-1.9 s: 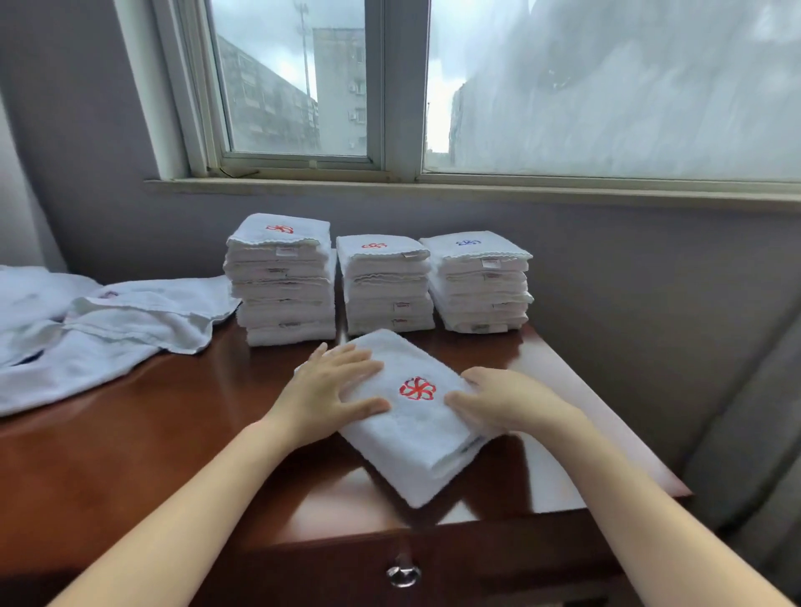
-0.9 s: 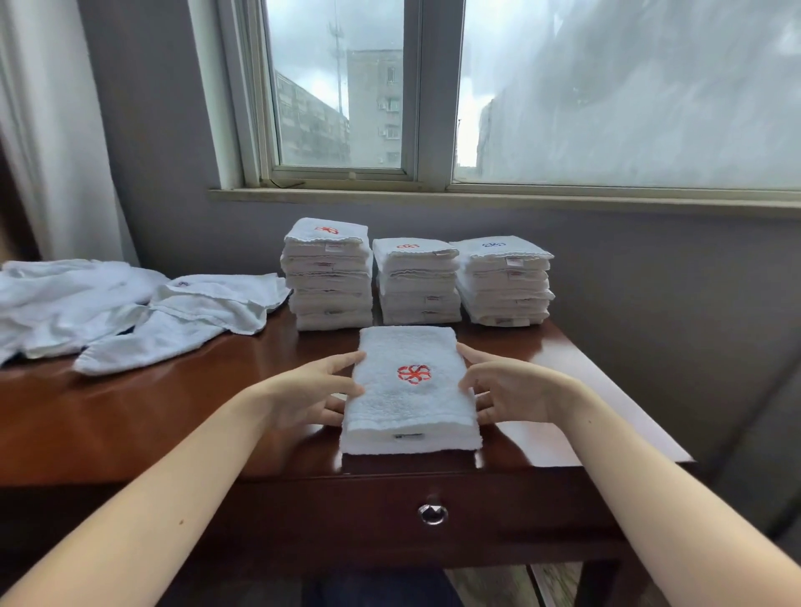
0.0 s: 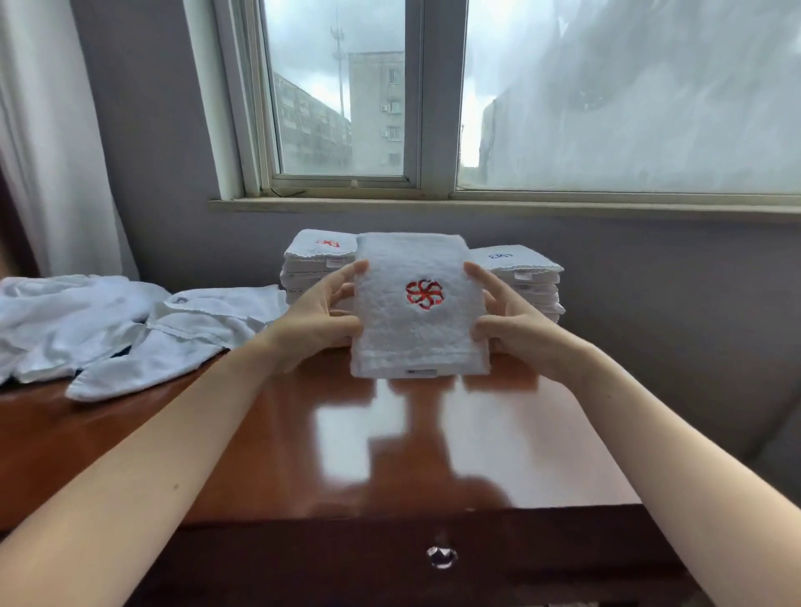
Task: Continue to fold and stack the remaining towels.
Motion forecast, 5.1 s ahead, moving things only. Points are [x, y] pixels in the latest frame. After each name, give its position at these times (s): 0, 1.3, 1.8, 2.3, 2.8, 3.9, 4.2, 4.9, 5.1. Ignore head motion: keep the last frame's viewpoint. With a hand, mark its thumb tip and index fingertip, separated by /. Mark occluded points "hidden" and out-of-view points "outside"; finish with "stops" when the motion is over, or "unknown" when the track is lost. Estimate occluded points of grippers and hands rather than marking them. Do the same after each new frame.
folded white towel with red flower emblem: [418, 303] [417, 244] stops
white towel with pink flower outline: [188, 333] [188, 333] [188, 333] [188, 333] [211, 325] [275, 402] [319, 371] [477, 427] [476, 431]
left hand: [358, 330]/[368, 264] [383, 240]/[399, 240] [355, 265]/[355, 245] [181, 343]/[185, 320] [161, 380]/[170, 372] [247, 283]/[244, 306] [350, 235]/[370, 226] [518, 339]/[528, 326] [478, 332]/[492, 326]
right hand: [478, 337]/[463, 270] [454, 249]/[443, 247] [374, 242]/[364, 224] [211, 325]/[196, 306] [181, 351]/[180, 320] [256, 287]/[244, 310] [359, 228]/[349, 218] [580, 329]/[582, 314] [519, 353]/[513, 357]

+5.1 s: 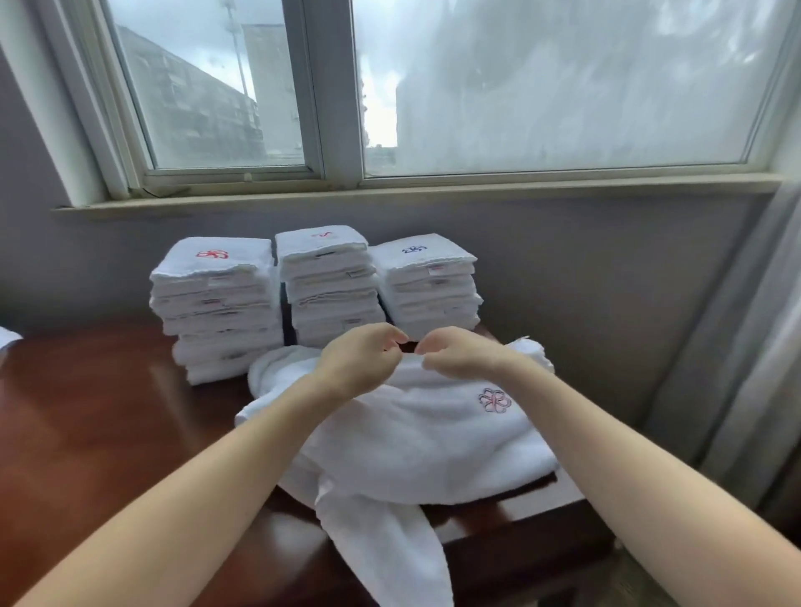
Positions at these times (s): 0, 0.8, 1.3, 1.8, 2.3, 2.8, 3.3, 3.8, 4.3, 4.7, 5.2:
white towel with pink flower outline: [407, 444] [382, 444] [397, 391] [343, 462] [319, 462] [323, 462] [330, 463] [278, 469] [242, 479] [249, 475] [229, 489]
left hand: [392, 346]/[407, 335] [273, 402]/[280, 416] [280, 384]/[290, 368] [200, 417]/[197, 457] [176, 499]/[158, 505] [134, 465]/[138, 466] [172, 459]/[176, 445] [97, 415]/[105, 404] outside/[1, 397] [43, 369]/[41, 414] outside
right hand: [437, 362]/[433, 365] [301, 407]/[321, 392] [365, 328]/[376, 333] [252, 408]/[270, 418] [225, 429]/[187, 439] [190, 437]/[221, 429] [199, 453]/[224, 441] [105, 333]/[97, 332] [21, 423]/[27, 383] [55, 309]/[61, 312] [53, 344]/[47, 332]

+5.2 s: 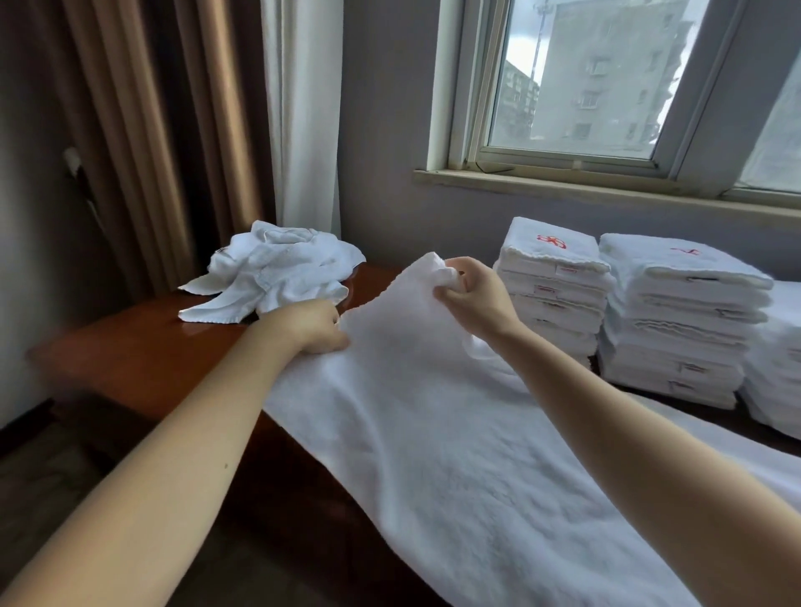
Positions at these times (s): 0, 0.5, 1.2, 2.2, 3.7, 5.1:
white towel with pink flower outline: [513, 476] [497, 472] [561, 501] [601, 504] [617, 574] [717, 596]
left hand: [349, 337]/[333, 343] [390, 273]/[414, 324] [465, 370]/[463, 362] [549, 347]/[594, 327] outside/[800, 536] outside
right hand: [441, 288]/[438, 276] [411, 302]/[414, 301] [517, 365]/[498, 366] [635, 372]/[632, 383] outside outside

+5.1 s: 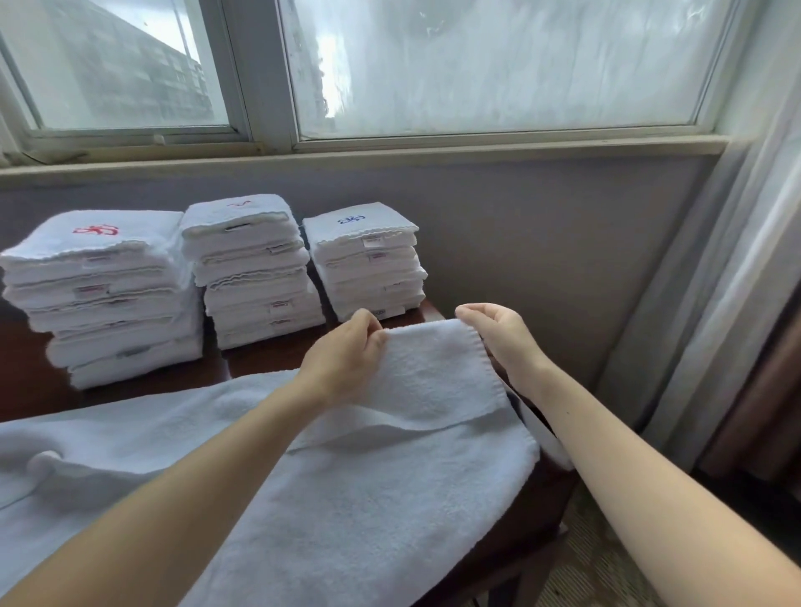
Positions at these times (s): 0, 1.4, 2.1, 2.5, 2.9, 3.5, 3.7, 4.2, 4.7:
white towel with pink flower outline: [313, 482] [305, 490] [241, 509] [158, 541] [141, 556] [159, 495] [179, 484] [236, 480] [173, 528]
left hand: [380, 327]/[376, 337] [376, 357]/[382, 334] [242, 383]/[253, 377] outside outside outside outside outside outside
right hand: [455, 316]/[454, 311] [398, 350]/[401, 326] [326, 358]/[310, 339] [4, 475]/outside outside outside outside [37, 469]/[41, 438] outside

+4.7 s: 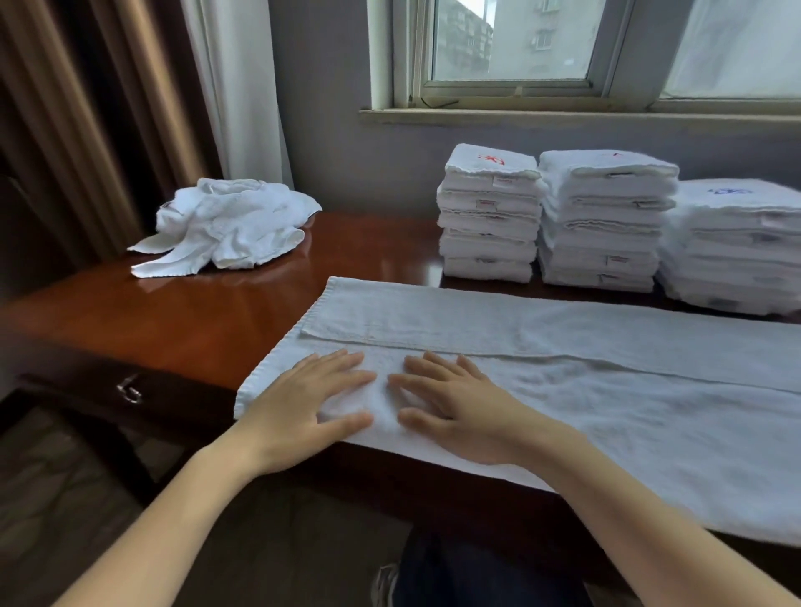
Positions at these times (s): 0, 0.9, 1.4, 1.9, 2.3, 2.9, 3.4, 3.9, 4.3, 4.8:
white towel with pink flower outline: [563, 394] [649, 374] [594, 338] [582, 341] [525, 345] [520, 341] [425, 340] [472, 348] [486, 342] [478, 353]
left hand: [373, 414]/[383, 369] [335, 314]/[340, 317] [350, 300]/[378, 275] [384, 313]/[386, 292] [318, 318]/[324, 294] [371, 312]/[375, 290] [530, 365]/[575, 332] [632, 349]/[629, 351] [635, 324]/[628, 329] [648, 328]/[656, 313]
right hand: [398, 410]/[384, 370] [496, 325]/[484, 320] [488, 299]/[479, 303] [481, 305]/[473, 308] [414, 304]/[411, 315] [425, 320]/[411, 308] [608, 403]/[587, 367] [774, 395]/[752, 372] outside outside

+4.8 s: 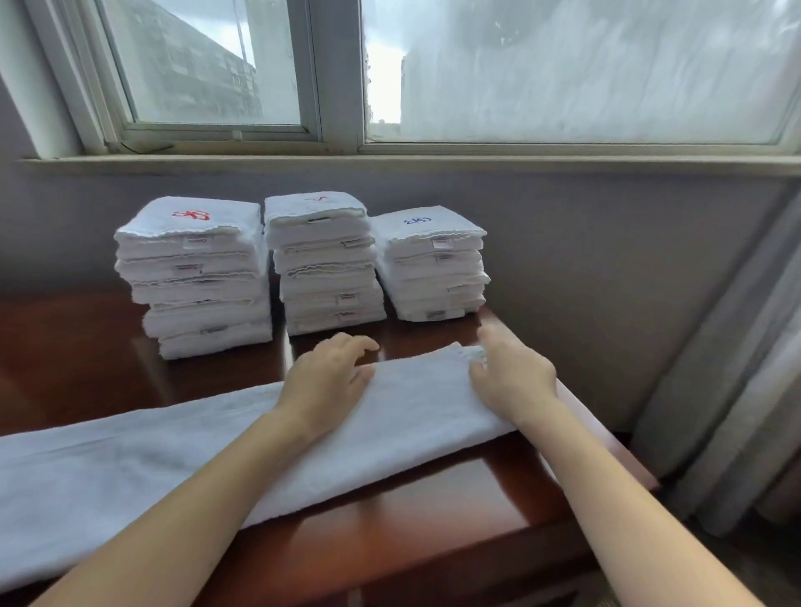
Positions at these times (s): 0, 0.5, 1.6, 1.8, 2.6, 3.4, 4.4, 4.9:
white towel with pink flower outline: [200, 457] [207, 458] [242, 455] [218, 461] [226, 451] [268, 464] [328, 427] [272, 427]
left hand: [370, 364]/[377, 345] [407, 397]/[402, 355] outside outside outside [143, 328]/[172, 332] [179, 432]/[173, 393] [106, 436]/[123, 400]
right hand: [483, 358]/[484, 342] [422, 374]/[430, 344] outside outside outside [166, 352]/[145, 387] [191, 445]/[211, 396] [120, 445]/[148, 398]

